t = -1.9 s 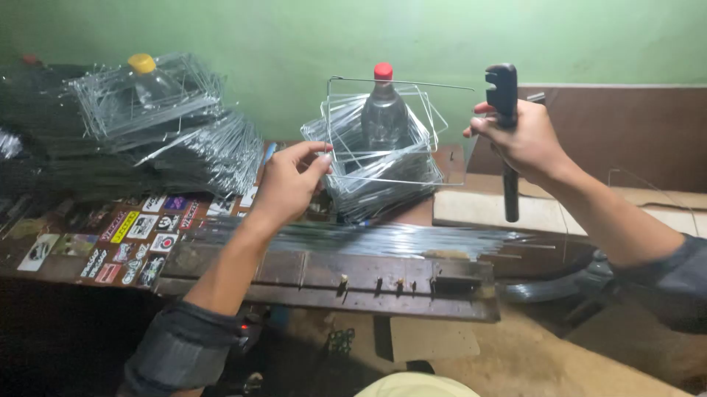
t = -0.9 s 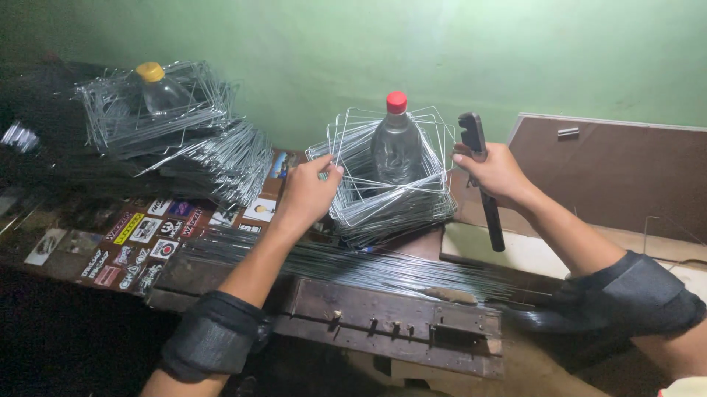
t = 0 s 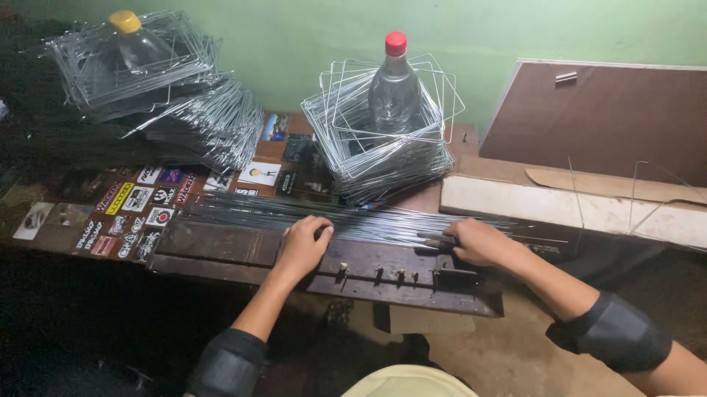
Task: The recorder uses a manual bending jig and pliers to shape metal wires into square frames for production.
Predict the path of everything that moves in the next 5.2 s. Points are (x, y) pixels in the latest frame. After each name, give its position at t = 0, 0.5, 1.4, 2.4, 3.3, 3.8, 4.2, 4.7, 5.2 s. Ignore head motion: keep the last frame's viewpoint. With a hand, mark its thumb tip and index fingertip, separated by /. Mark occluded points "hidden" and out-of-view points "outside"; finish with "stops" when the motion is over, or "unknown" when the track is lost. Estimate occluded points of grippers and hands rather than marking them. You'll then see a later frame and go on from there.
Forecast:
black metal wire-bending tool: (475, 247) (483, 243) (482, 243) (483, 242) (481, 240) (503, 240) (537, 264) (544, 292) (569, 313)
single metal wire: hidden hidden hidden hidden hidden hidden (401, 232) (426, 259) (465, 281)
left hand: (330, 229)/(328, 226) (326, 226)/(324, 221) (328, 227)/(323, 225) (329, 228)/(326, 227) (332, 231)/(325, 220) (329, 229)/(326, 211) (327, 229)/(328, 226) (345, 251)/(346, 249) (363, 266)/(365, 262)
right hand: (459, 248)/(448, 236) (455, 243)/(448, 230) (453, 242)/(452, 232) (459, 238)/(458, 233) (462, 241)/(448, 232) (480, 244)/(466, 228) (513, 273)/(495, 250) (517, 295)/(504, 265) (539, 311)/(529, 286)

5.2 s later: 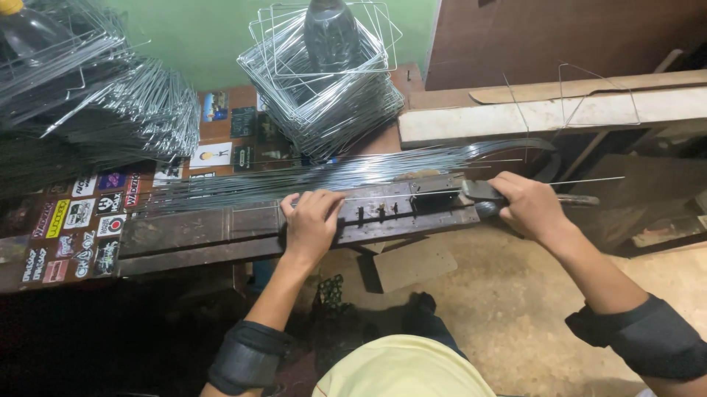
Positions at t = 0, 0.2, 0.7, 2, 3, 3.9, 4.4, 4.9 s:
black metal wire-bending tool: (528, 196) (545, 198) (537, 188) (519, 186) (542, 181) (504, 133) (483, 135) (456, 133)
single metal wire: (436, 192) (447, 195) (470, 189) (458, 194) (455, 194) (437, 197) stops
left hand: (342, 202)/(342, 199) (345, 204)/(347, 202) (368, 205)/(370, 198) (386, 228)/(367, 203) (387, 230)/(368, 202) (391, 235)/(369, 205) stops
right hand: (504, 204)/(491, 183) (518, 205)/(505, 186) (512, 199)/(497, 183) (500, 194)/(482, 182) (521, 188)/(509, 178) (496, 169)/(499, 162) (483, 168)/(486, 162) (473, 163)/(467, 162)

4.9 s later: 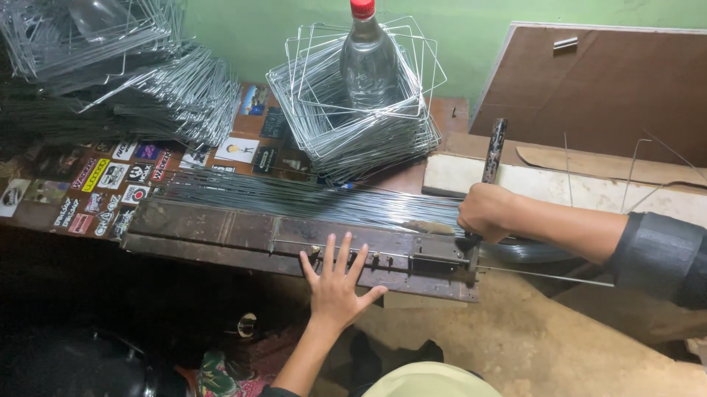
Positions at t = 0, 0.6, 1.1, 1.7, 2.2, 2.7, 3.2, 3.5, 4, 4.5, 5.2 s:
black metal wire-bending tool: (486, 190) (486, 194) (510, 204) (538, 229) (550, 263) (552, 287) (558, 290) (543, 314) (517, 339) (559, 335) (556, 290)
single metal wire: (440, 261) (444, 260) (442, 260) (445, 262) (446, 260) (442, 258) (445, 262) (451, 264) (453, 279) (484, 292) (405, 263)
left hand: (385, 289)/(365, 246) (385, 288)/(365, 245) (384, 287)/(365, 244) (382, 286)/(364, 244) (376, 284)/(363, 243) (375, 284)/(365, 242) (376, 287)/(366, 245) (377, 287)/(364, 242) (368, 280)/(369, 243) (334, 261)/(344, 251) (365, 347)/(367, 335)
right hand: (496, 229)/(490, 225) (493, 230)/(486, 228) (499, 243)/(498, 232) (506, 254)/(511, 247) (504, 274)/(514, 269) (501, 285)/(521, 288) (511, 287)/(514, 281) (498, 303)/(494, 300) (479, 327)/(474, 323) (514, 314)/(514, 295) (520, 291)/(513, 276)

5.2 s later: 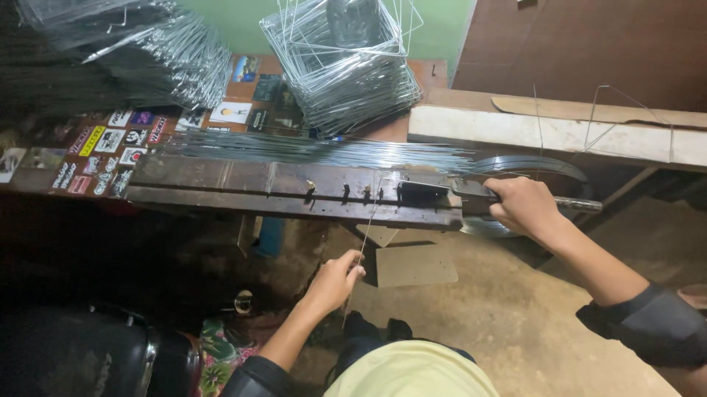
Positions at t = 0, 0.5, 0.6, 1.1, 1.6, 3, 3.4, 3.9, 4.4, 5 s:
black metal wire-bending tool: (526, 197) (519, 190) (519, 188) (518, 186) (518, 188) (482, 128) (457, 128) (462, 130) (486, 138) (514, 163)
left hand: (359, 267)/(360, 259) (364, 261)/(362, 257) (360, 249)/(357, 242) (371, 210)/(374, 187) (379, 213)/(376, 184) (372, 209)/(374, 185) stops
right hand: (495, 203)/(489, 192) (487, 194)/(482, 187) (487, 194)/(479, 186) (481, 191)/(476, 180) (481, 191)/(476, 182) (477, 161)/(482, 159) (466, 159)/(461, 158) (471, 159)/(467, 160) (475, 169)/(475, 167) (486, 186)/(492, 186)

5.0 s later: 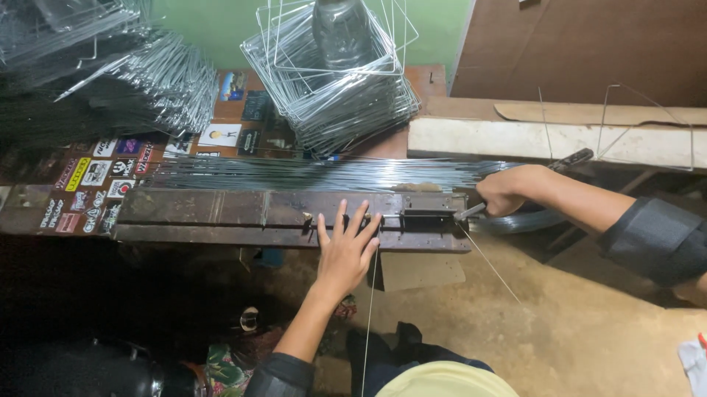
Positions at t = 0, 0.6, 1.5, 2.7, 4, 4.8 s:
black metal wire-bending tool: (524, 183) (535, 211) (521, 227) (537, 232) (502, 273) (496, 230)
single metal wire: (399, 217) (402, 216) (405, 215) (413, 217) (406, 224) (348, 237)
left hand: (377, 242)/(379, 215) (375, 240)/(378, 215) (375, 240)/(379, 214) (375, 243)/(378, 217) (375, 240)/(376, 220) (341, 252)/(341, 238)
right hand: (495, 208)/(501, 207) (496, 221)/(512, 222) (495, 230)/(510, 238) (499, 238)/(499, 234) (459, 276)/(454, 276) (466, 242)/(450, 224)

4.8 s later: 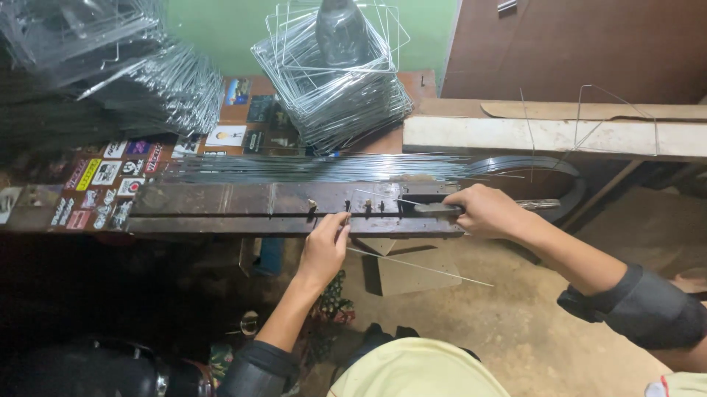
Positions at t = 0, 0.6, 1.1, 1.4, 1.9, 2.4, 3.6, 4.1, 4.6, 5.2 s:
black metal wire-bending tool: (488, 206) (491, 210) (485, 208) (486, 205) (486, 202) (488, 199) (494, 144) (456, 135) (462, 145) (492, 159)
left hand: (346, 227)/(346, 214) (335, 232)/(336, 203) (339, 240)/(337, 203) (335, 228)/(335, 204) (338, 216)/(341, 194) (343, 220)/(343, 200) stops
right hand: (461, 218)/(446, 204) (466, 207)/(457, 193) (466, 205)/(455, 194) (456, 201)/(454, 195) (468, 201)/(457, 190) (472, 201)/(464, 187) (483, 176)/(490, 174) (457, 171)/(460, 169) (469, 172)/(465, 172) (478, 187)/(483, 184)

